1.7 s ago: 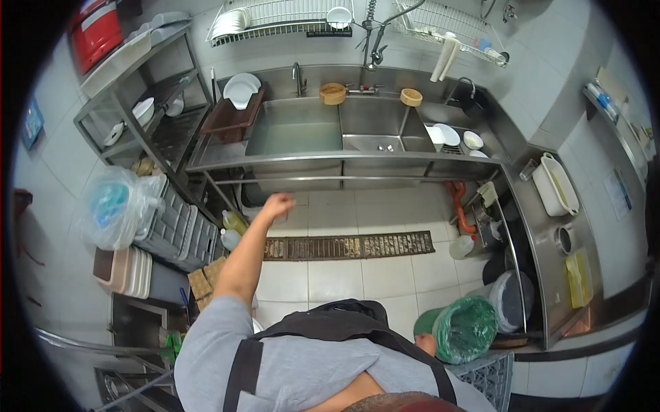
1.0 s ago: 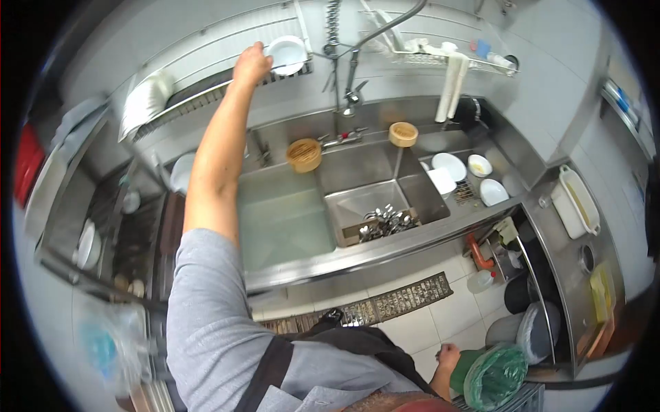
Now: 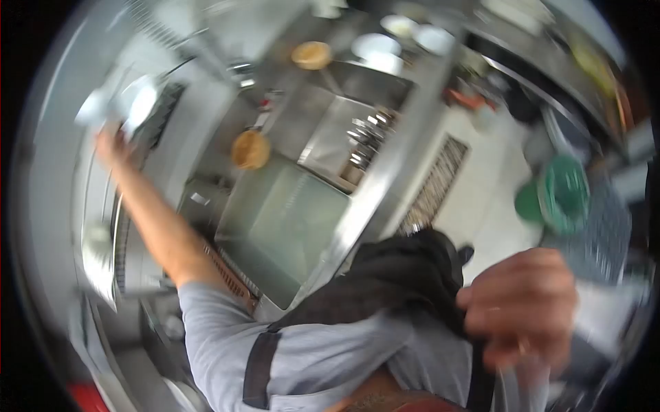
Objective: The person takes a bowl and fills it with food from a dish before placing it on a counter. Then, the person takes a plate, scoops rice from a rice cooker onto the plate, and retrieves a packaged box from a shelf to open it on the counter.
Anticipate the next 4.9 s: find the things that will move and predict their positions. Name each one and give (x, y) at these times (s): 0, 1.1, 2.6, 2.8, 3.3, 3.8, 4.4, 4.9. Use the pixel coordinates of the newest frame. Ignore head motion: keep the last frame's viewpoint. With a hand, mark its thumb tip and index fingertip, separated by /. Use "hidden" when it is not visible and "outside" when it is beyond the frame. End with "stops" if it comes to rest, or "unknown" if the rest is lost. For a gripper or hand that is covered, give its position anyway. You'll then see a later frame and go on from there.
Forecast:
small white bowl: (95, 109) (595, 316) (630, 301) hidden hidden hidden hidden hidden
left hand: (113, 123)/(111, 117) (604, 322)/(604, 317) unknown

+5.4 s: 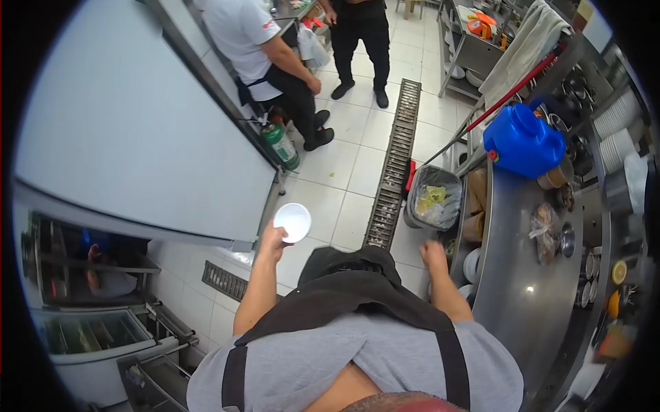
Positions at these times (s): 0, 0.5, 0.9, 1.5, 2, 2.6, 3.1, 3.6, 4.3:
small white bowl: (292, 222) (332, 88) (381, 30) (413, 25) (407, 1) outside outside outside outside
left hand: (286, 231)/(285, 216) (324, 89)/(326, 84) (373, 29)/(377, 26) (405, 22)/(408, 22) outside outside outside outside outside
right hand: (422, 246)/(425, 248) (444, 166)/(447, 169) (439, 118)/(441, 122) outside outside outside outside outside outside

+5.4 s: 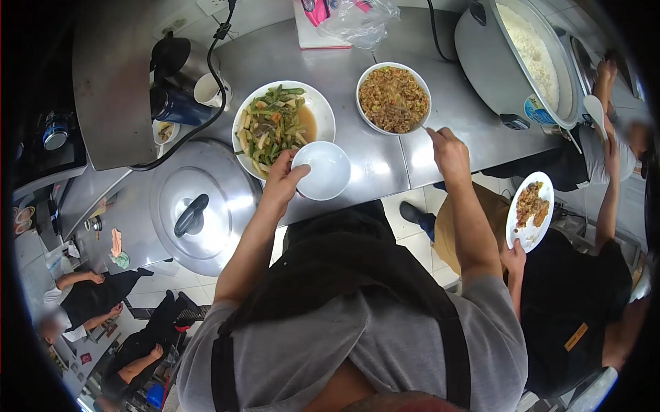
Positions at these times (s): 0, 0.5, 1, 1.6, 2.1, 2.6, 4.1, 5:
small white bowl: (321, 171) (311, 176) (323, 175) (353, 126) (383, 108) (360, 111) (382, 106) (357, 111)
metal serving spoon: (425, 128) (430, 122) (409, 128) (415, 126) (403, 115) (423, 99) (409, 115) (421, 115)
left hand: (307, 164)/(305, 152) (297, 171)/(297, 159) (310, 170)/(308, 160) (333, 108)/(336, 114) (366, 94)/(364, 95) (339, 101)/(342, 101) (365, 92)/(364, 93) (338, 101)/(337, 100)
right hand: (440, 139)/(431, 128) (440, 139)/(437, 130) (417, 135)/(416, 129) (429, 135)/(425, 130) (435, 141)/(431, 129) (436, 107)/(432, 99) (438, 136)/(435, 126) (430, 121)/(428, 117)

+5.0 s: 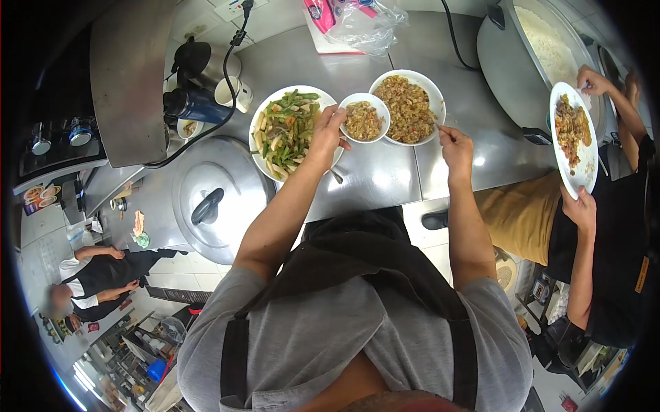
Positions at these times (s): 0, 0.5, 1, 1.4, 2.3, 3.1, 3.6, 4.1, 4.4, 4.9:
small white bowl: (363, 117) (389, 114) (389, 120) (332, 148) (227, 350) (186, 369) (202, 372) (204, 389) (196, 391) (207, 399)
metal serving spoon: (435, 124) (427, 127) (442, 135) (435, 145) hidden hidden hidden hidden hidden hidden
left hand: (342, 107)/(345, 106) (369, 100)/(369, 101) (368, 109)/(368, 106) (308, 145)/(311, 138) (222, 358)/(224, 351) (187, 377)/(186, 372) (205, 381)/(205, 377) (207, 395)/(207, 391) (200, 397)/(199, 394) (210, 403)/(210, 401)
right hand: (442, 130)/(441, 126) (445, 144)/(443, 137) (455, 145)/(452, 139) (454, 155)/(450, 150) (288, 268)/(284, 258) (229, 316)/(228, 311) outside (182, 339)/(182, 335) (178, 310)/(177, 306) (166, 354)/(166, 352)

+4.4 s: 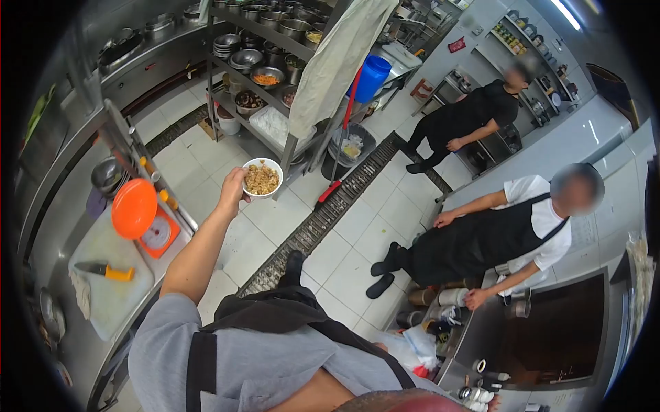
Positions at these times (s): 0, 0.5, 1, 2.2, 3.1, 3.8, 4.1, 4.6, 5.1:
small white bowl: (261, 178) (228, 142) (207, 105) (239, 107) (224, 110) (192, 91) (189, 66) (149, 69) (91, 121)
left hand: (244, 167)/(250, 171) (223, 124)/(226, 127) (198, 88)/(203, 91) (232, 85)/(236, 89) (216, 89)/(221, 93) (182, 72)/(186, 75) (180, 48)/(182, 52) (136, 64)/(139, 65) (82, 113)/(85, 114)
right hand: (366, 344)/(369, 347) (361, 161)/(363, 163) (310, 160)/(313, 161) (312, 165)/(315, 168) (416, 27)/(400, 37) (289, 175)/(297, 176) (232, 94)/(235, 94) (207, 82)/(210, 84) (159, 72)/(162, 72)

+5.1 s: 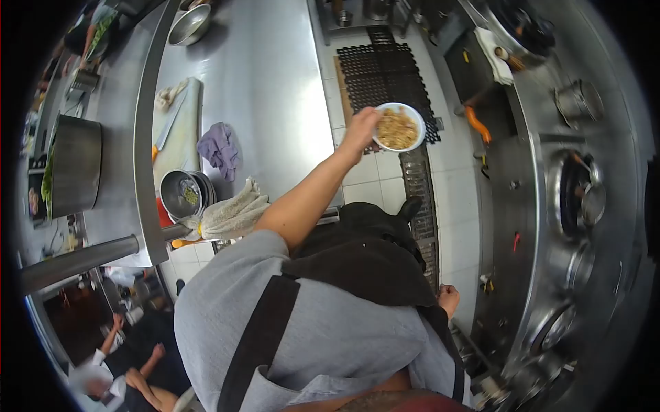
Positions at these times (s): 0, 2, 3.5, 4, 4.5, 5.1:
small white bowl: (397, 128) (256, 95) hidden hidden hidden hidden
left hand: (380, 112)/(384, 119) (349, 277)/(345, 276) (239, 319)/(239, 319) (235, 323)/(235, 322) (177, 316)/(179, 315) (142, 240)/(144, 239)
right hand: (444, 282)/(442, 286) (415, 182)/(419, 178) (203, 289)/(205, 284) (159, 273)/(160, 268) (141, 241)/(144, 237) (137, 181)/(140, 178)

